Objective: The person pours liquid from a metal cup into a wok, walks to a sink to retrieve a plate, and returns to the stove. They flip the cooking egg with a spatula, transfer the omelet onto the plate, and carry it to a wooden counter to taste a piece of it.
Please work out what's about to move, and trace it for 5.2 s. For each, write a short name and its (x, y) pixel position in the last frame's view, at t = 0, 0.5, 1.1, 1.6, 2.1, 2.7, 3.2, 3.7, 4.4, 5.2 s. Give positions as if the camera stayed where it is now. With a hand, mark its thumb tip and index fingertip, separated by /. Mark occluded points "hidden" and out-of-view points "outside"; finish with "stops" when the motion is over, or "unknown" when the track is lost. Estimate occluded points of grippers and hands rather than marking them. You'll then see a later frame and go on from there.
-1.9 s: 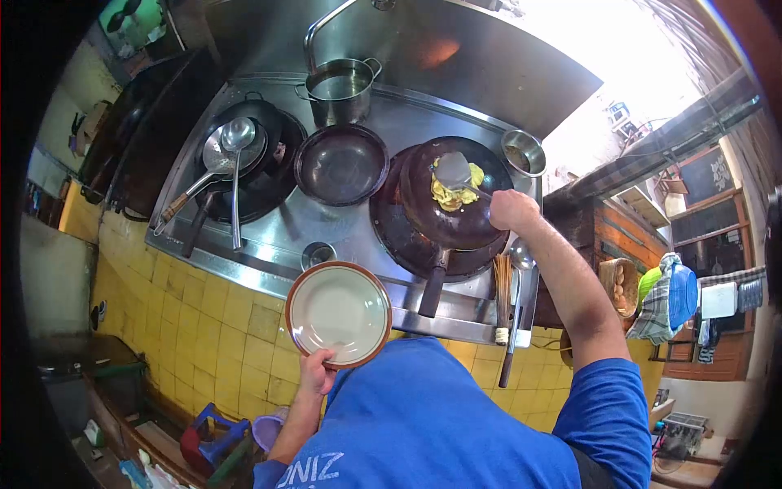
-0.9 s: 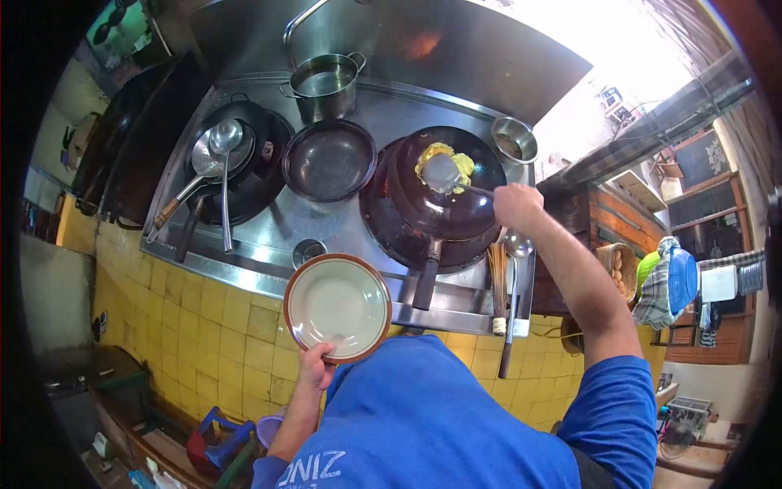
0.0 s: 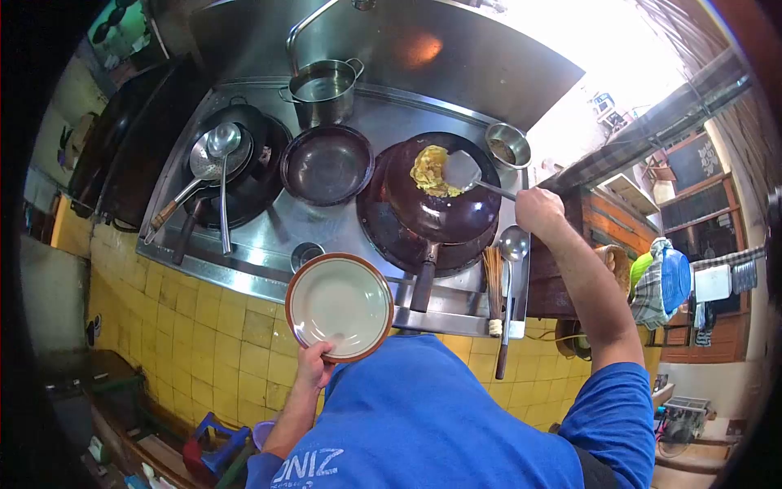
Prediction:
cream plate with brown rim: (340, 307) (338, 308) (335, 307) (334, 309) (329, 313) (327, 310) (328, 309) (317, 306) (291, 311) (361, 221)
long metal spatula: (495, 189) (477, 181) (491, 200) (466, 184) (465, 183) (476, 197) (480, 184) (452, 170) (460, 198) (507, 211)
yellow omelet: (434, 171) (429, 169) (427, 174) (448, 178) (447, 178) (442, 169) (432, 169) (426, 171) (419, 169) (464, 170)
left hand: (328, 342)/(331, 323) (329, 341)/(329, 323) (325, 341)/(326, 321) (324, 345)/(324, 325) (319, 347)/(319, 328) (320, 344)/(318, 326) (319, 344)/(317, 323) (308, 342)/(307, 321) (287, 345)/(284, 326) (354, 248)/(346, 229)
right hand: (525, 208)/(526, 209) (499, 189)/(499, 184) (523, 218)/(523, 218) (487, 200)/(488, 199) (480, 198)/(481, 196) (499, 213)/(499, 214) (500, 198)/(500, 195) (490, 182)/(489, 179) (493, 209)/(493, 207) (546, 244)/(539, 234)

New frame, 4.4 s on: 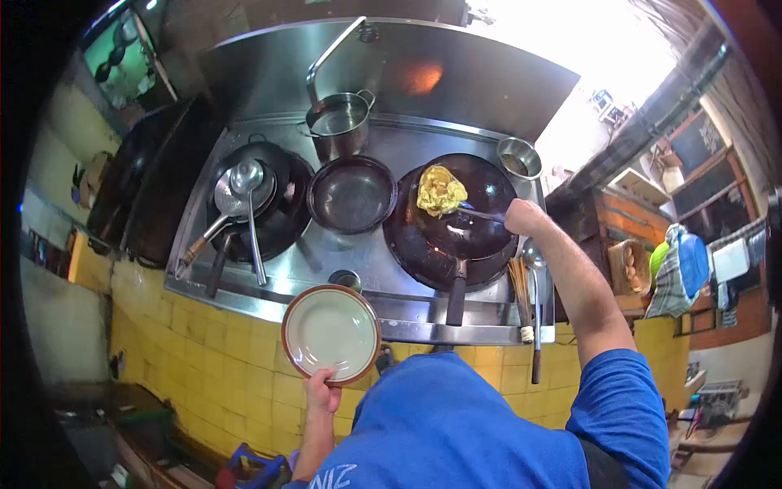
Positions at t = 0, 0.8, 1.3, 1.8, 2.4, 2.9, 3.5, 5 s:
cream plate with brown rim: (331, 335) (393, 245) (452, 217) (466, 202) (438, 279) (390, 312) (386, 314) (427, 346)
long metal spatula: (481, 214) (520, 221) (542, 216) (521, 238) (492, 286) (480, 221) (486, 244) (471, 233)
yellow omelet: (441, 191) (483, 187) (489, 176) (460, 203) (434, 278) (385, 314) (384, 315) (420, 350)
left hand: (330, 368)/(325, 350) (389, 270)/(379, 253) (433, 215)/(443, 217) (431, 206)/(456, 203) (391, 283)/(418, 271) (347, 332)/(371, 316) (360, 335)/(374, 319) (385, 382)/(399, 345)
right hand: (514, 220)/(513, 218) (566, 246)/(558, 238) (606, 252)/(595, 238) (563, 317)/(566, 297) (555, 330)/(552, 315) (519, 272)/(517, 253) (524, 288)/(522, 278) (452, 327)/(442, 328)

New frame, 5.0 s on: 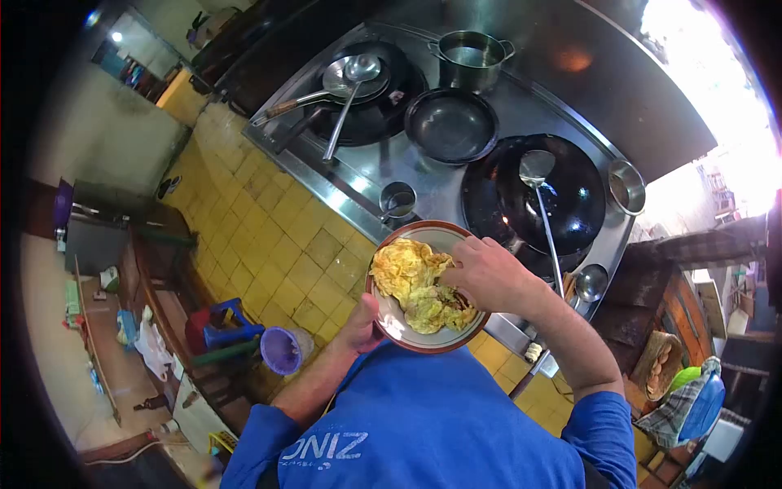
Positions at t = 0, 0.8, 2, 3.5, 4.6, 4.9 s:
cream plate with brown rim: (429, 287) (175, 288) (112, 289) (88, 270) (92, 286) (89, 287)
yellow omelet: (420, 286) (172, 290) (112, 291) (89, 272) (92, 288) (89, 288)
left hand: (364, 291)/(407, 273) (187, 312)/(227, 284) (131, 310)/(142, 299) (101, 275)/(110, 279) (105, 293)/(114, 292) (101, 294)/(112, 291)
right hand: (464, 285)/(454, 280) (161, 323)/(151, 311) (126, 251)/(127, 255) (101, 260)/(100, 261) (74, 276)/(73, 277) (71, 274)/(71, 275)

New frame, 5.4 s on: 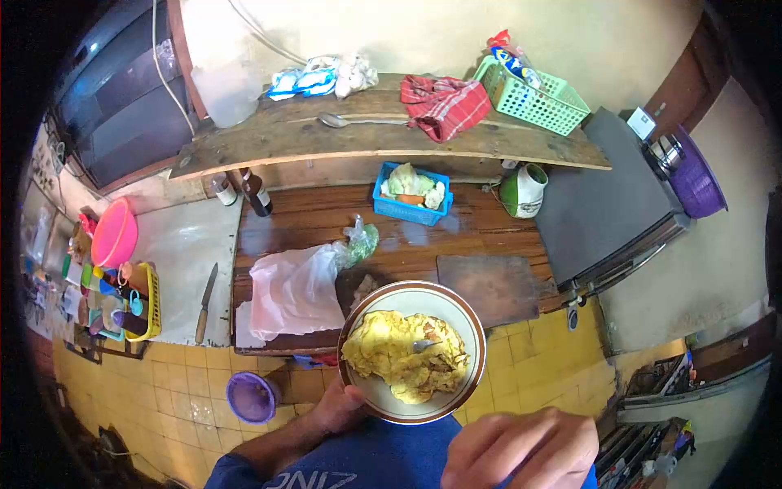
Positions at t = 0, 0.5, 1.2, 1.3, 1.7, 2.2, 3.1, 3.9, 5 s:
cream plate with brown rim: (412, 352) (347, 323) (342, 330) (359, 327) (401, 299) (407, 276) stops
yellow omelet: (404, 355) (339, 328) (337, 332) (355, 327) (399, 300) (406, 278) stops
left hand: (357, 394)/(385, 369) (294, 359)/(319, 331) (316, 348)/(326, 337) (339, 346)/(342, 334) (395, 330)/(396, 317) (404, 285)/(405, 286) (378, 425)/(377, 424) (456, 432)/(450, 434) (439, 477)/(442, 478)
right hand: outside (448, 374)/(443, 360) (439, 424)/(430, 417) (442, 422)/(433, 411) (498, 388)/(488, 382) (519, 367)/(501, 354) (463, 239)/(459, 237) (446, 199)/(447, 197) (481, 454)/(480, 445)

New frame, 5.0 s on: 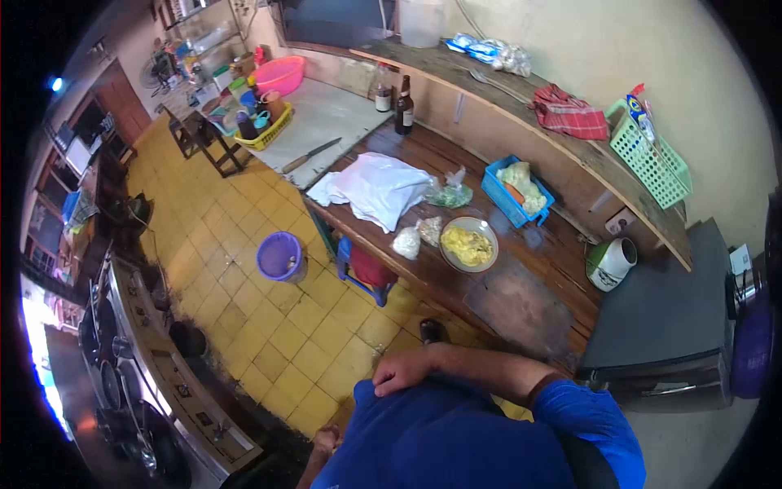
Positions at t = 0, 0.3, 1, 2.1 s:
left hand: (337, 424)/(339, 428) (349, 384)/(352, 385) (365, 367)/(362, 366) (292, 383)/(297, 384)
right hand: (380, 392)/(388, 391) (419, 342)/(413, 349) (412, 302)/(410, 312) (279, 336)/(295, 341)

